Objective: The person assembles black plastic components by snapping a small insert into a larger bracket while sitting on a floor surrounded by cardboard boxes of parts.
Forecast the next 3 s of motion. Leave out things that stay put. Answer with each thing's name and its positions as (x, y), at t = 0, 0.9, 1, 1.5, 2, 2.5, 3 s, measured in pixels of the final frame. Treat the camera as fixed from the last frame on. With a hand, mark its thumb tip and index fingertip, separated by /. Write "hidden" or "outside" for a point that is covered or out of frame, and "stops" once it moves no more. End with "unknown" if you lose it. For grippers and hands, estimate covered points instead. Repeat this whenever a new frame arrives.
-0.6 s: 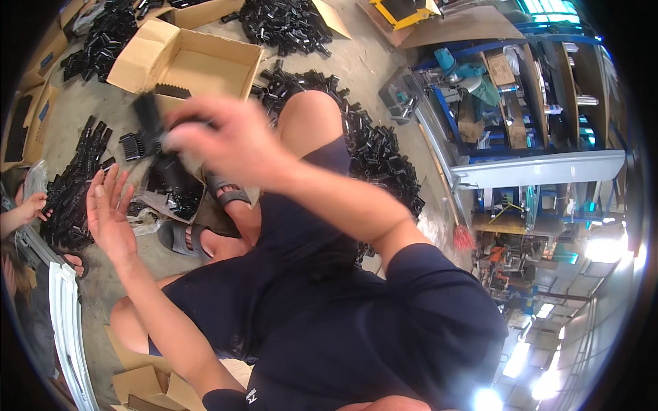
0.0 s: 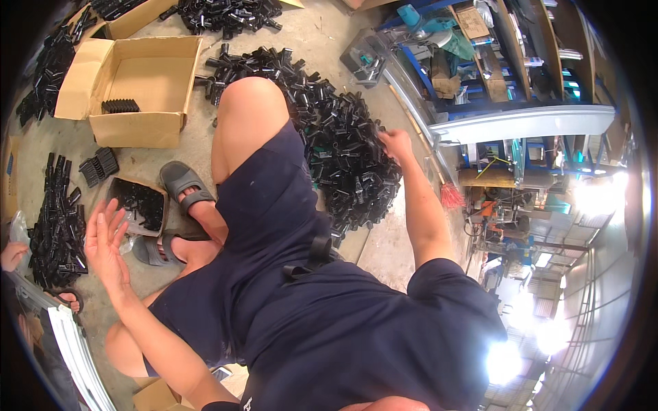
black angled plastic bracket: hidden hidden hidden hidden (157, 91) (102, 140) (85, 159)
left hand: (99, 214)/(102, 199) (58, 240)/(54, 233) (52, 254)/(49, 248) (57, 242)/(58, 234) (63, 230)/(64, 222) (83, 197)/(71, 189) (82, 201)/(78, 188)
right hand: (382, 133)/(384, 138) (108, 90)/(110, 88) (100, 116)/(104, 113) (150, 95)/(155, 97) (155, 99)/(164, 96) (103, 135)/(102, 126) (81, 153)/(86, 152)

